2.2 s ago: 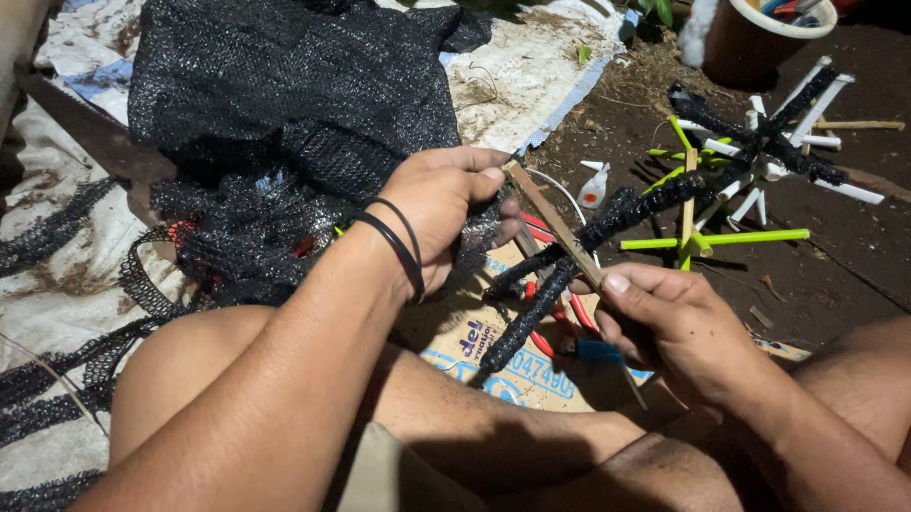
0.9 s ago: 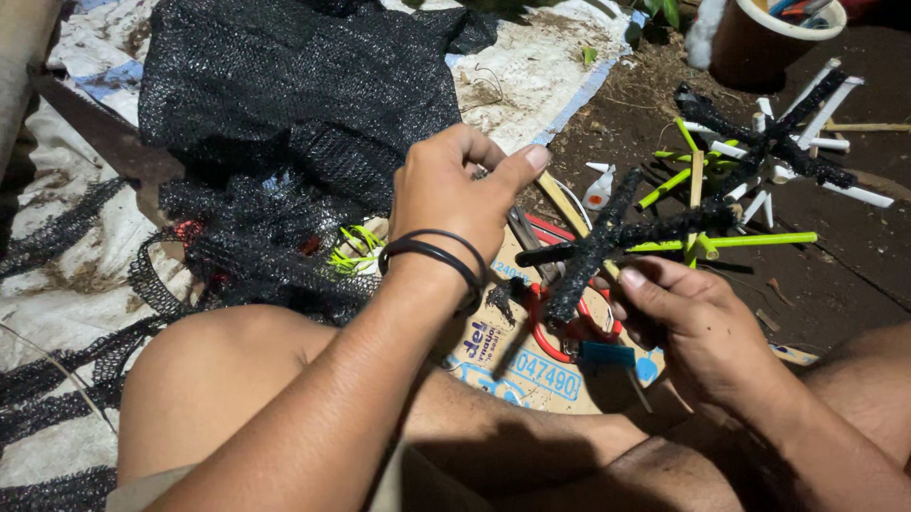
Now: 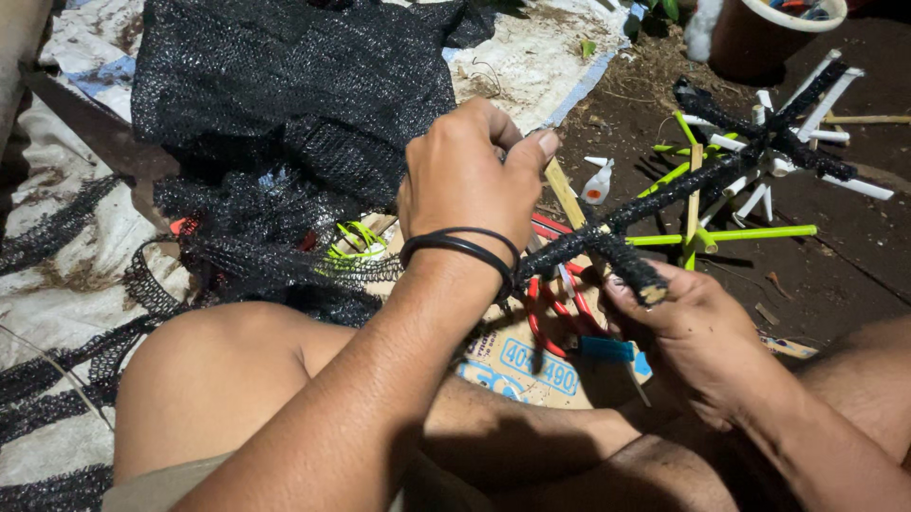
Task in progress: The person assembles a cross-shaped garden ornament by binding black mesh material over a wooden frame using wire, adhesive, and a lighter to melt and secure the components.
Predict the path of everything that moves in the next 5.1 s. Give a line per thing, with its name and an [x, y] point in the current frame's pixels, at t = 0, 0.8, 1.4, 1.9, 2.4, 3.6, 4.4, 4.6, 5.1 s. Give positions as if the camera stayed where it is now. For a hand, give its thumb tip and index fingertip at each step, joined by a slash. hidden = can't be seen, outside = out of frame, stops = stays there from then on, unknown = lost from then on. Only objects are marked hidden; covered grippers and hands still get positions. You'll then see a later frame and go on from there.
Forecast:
mesh-wrapped wooden cross frame: [592, 236] [583, 260] [579, 250] [594, 247] [603, 250] [592, 267] [585, 262] stops
long black mesh strip: [327, 269] [333, 283] [317, 281] [543, 156] [527, 168] [540, 176] [544, 179] [533, 196] [528, 188]
left hand: [551, 139]/[512, 155] [540, 161]/[514, 167] [517, 174]/[509, 163] [512, 163]/[533, 150] [502, 177]/[484, 169] [506, 175]/[509, 170] [520, 199]/[536, 178] [504, 202]/[520, 187] [503, 197]/[514, 179]
right hand: [610, 286]/[597, 279] [622, 289]/[605, 315] [629, 291]/[612, 296] [609, 292]/[600, 324] [621, 287]/[592, 302] [618, 306]/[595, 304] [600, 318]/[585, 323] [595, 312]/[583, 325] [595, 308]/[574, 312]

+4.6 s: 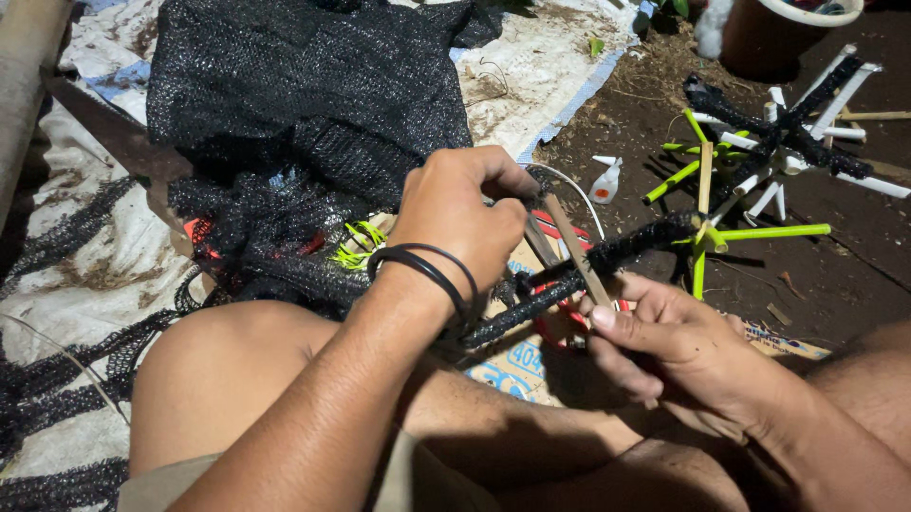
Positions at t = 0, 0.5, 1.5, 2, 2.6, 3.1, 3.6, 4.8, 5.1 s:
mesh-wrapped wooden cross frame: [585, 266] [588, 266] [610, 255] [592, 255] [595, 260] [596, 266] [594, 263] [576, 268] [574, 275]
long black mesh strip: [538, 196] [533, 188] [525, 183] [545, 180] [547, 186] [539, 198] [537, 195] [539, 196] [529, 206]
left hand: [509, 203]/[525, 187] [508, 197]/[518, 179] [495, 193]/[480, 189] [513, 193]/[512, 176] [536, 196]/[524, 193] [522, 214]/[514, 216] [527, 210]/[521, 212] [536, 216]/[525, 210] [533, 223]/[515, 227]
right hand: [601, 312]/[589, 325] [601, 308]/[580, 312] [640, 282]/[612, 296] [623, 299]/[605, 300] [603, 297]/[594, 320] [610, 298]/[598, 320] [609, 308]/[593, 313] [600, 318]/[582, 319] [596, 319]/[588, 341]

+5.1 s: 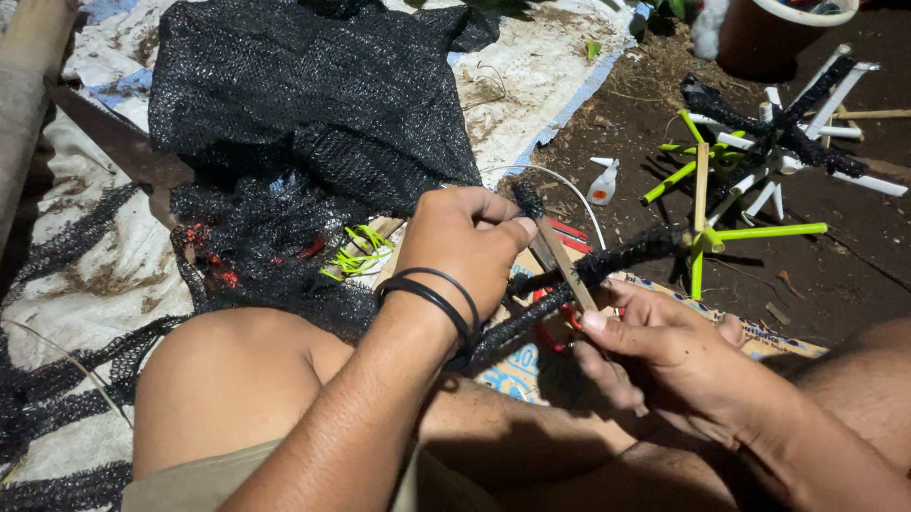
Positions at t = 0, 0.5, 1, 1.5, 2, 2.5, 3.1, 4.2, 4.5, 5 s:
mesh-wrapped wooden cross frame: [572, 276] [584, 276] [591, 280] [598, 263] [602, 262] [597, 271] [591, 272] [588, 274] stops
long black mesh strip: [525, 208] [541, 206] [546, 209] [534, 216] [526, 218] [528, 223] [522, 231] stops
left hand: [530, 225]/[512, 229] [533, 221]/[518, 229] [538, 221]/[522, 225] [509, 219]/[495, 223] [494, 240]/[496, 226] [519, 191]/[513, 214] [526, 245]/[509, 213] [517, 242]/[511, 242] [521, 249]/[509, 231] [515, 250]/[524, 235]
right hand: [594, 319]/[586, 342] [600, 313]/[576, 321] [599, 309]/[587, 330] [622, 300]/[607, 313] [637, 292]/[594, 307] [638, 298]/[599, 315] [634, 302]/[603, 322] [631, 302]/[595, 321] [631, 303]/[597, 321] [625, 306]/[591, 324]

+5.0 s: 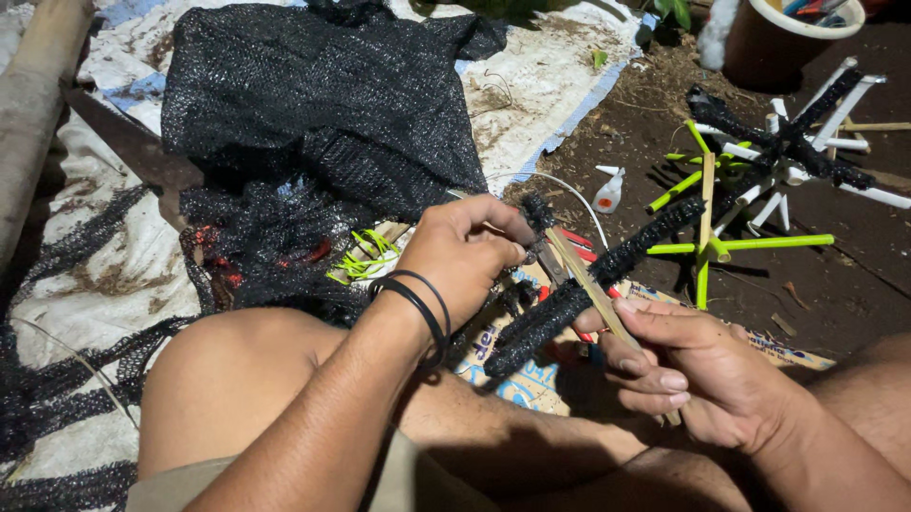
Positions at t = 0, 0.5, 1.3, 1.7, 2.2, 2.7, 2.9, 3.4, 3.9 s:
mesh-wrapped wooden cross frame: [587, 283] [585, 279] [592, 276] [600, 266] [601, 266] [583, 282] [578, 285] [580, 279] [585, 287]
long black mesh strip: [530, 239] [497, 287] [504, 289] [541, 226] [526, 232] [527, 232] [529, 235] [532, 240] [543, 242]
left hand: [518, 253]/[528, 239] [495, 260]/[545, 243] [522, 252]/[550, 243] [516, 226]/[496, 242] [486, 247]/[482, 237] [483, 246]/[495, 234] [493, 243]/[500, 234] [508, 254]/[509, 242] [532, 258]/[528, 242]
right hand: [627, 310]/[594, 328] [627, 302]/[594, 325] [616, 303]/[592, 319] [628, 309]/[610, 303] [626, 305]/[619, 304] [611, 309]/[593, 308] [614, 322]/[592, 321] [609, 305]/[574, 318] [601, 324]/[582, 335]

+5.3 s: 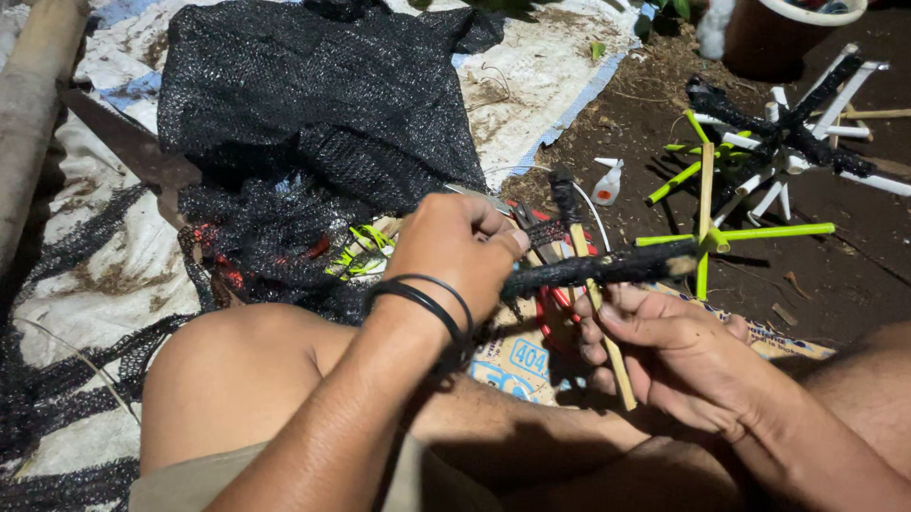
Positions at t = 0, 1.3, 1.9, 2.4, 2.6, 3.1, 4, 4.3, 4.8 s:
mesh-wrapped wooden cross frame: [587, 269] [575, 277] [575, 285] [572, 269] [572, 245] [550, 222] [543, 218] [535, 228] [558, 209]
long black mesh strip: [542, 235] [541, 260] [541, 262] [544, 243] [542, 227] [502, 212] [498, 214] [502, 216] [496, 233]
left hand: [521, 236]/[503, 242] [529, 271]/[530, 269] [527, 273]/[527, 259] [533, 250]/[539, 241] [537, 210]/[540, 208] [494, 217]/[495, 206] [478, 224]/[496, 208] [493, 222]/[503, 201] [496, 214]/[518, 212]
right hand: [607, 314]/[586, 312] [608, 317]/[579, 329] [601, 332]/[589, 329] [612, 305]/[585, 299] [612, 284]/[585, 282] [575, 242]/[575, 261] [568, 249]/[564, 249] [568, 244]/[549, 271] [566, 247]/[566, 264]

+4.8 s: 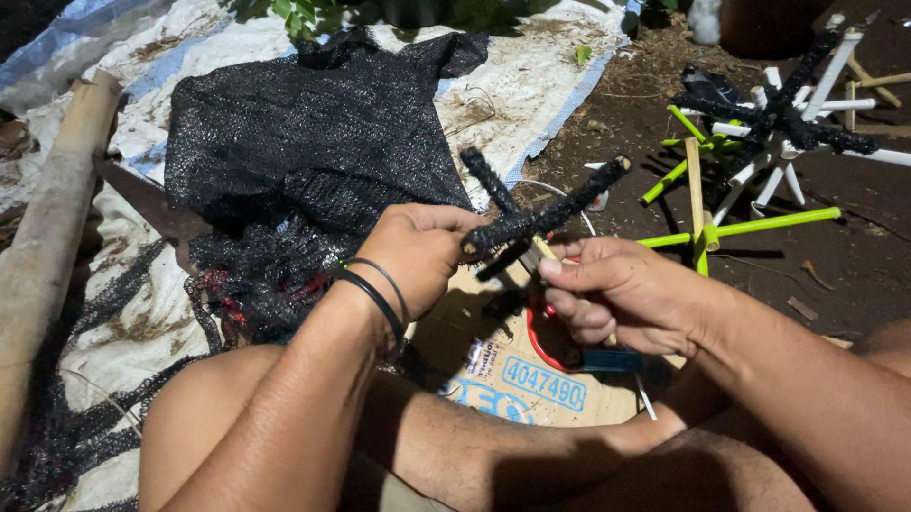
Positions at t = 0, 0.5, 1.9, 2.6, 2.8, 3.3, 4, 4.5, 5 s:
mesh-wrapped wooden cross frame: [530, 228] [527, 231] [538, 212] [540, 234] [534, 246] [525, 231] [532, 210] [533, 208] [539, 203]
long black mesh strip: [477, 256] [485, 235] [500, 243] [499, 241] [505, 243] [501, 241] [518, 232] [522, 232] [530, 233]
left hand: [473, 238]/[497, 233] [470, 241]/[491, 224] [497, 247]/[513, 235] [484, 246]/[505, 227] [490, 250]/[506, 236] [489, 238]/[509, 225] [506, 237]/[510, 221] [518, 243]/[522, 235] [526, 238]/[530, 226]
right hand: [542, 264]/[544, 279] [563, 263]/[546, 274] [558, 242]/[544, 257] [563, 256]/[561, 272] [558, 269]/[556, 269] [551, 260]/[562, 264] [555, 248]/[537, 261] [567, 237]/[544, 258] [557, 243]/[542, 250]

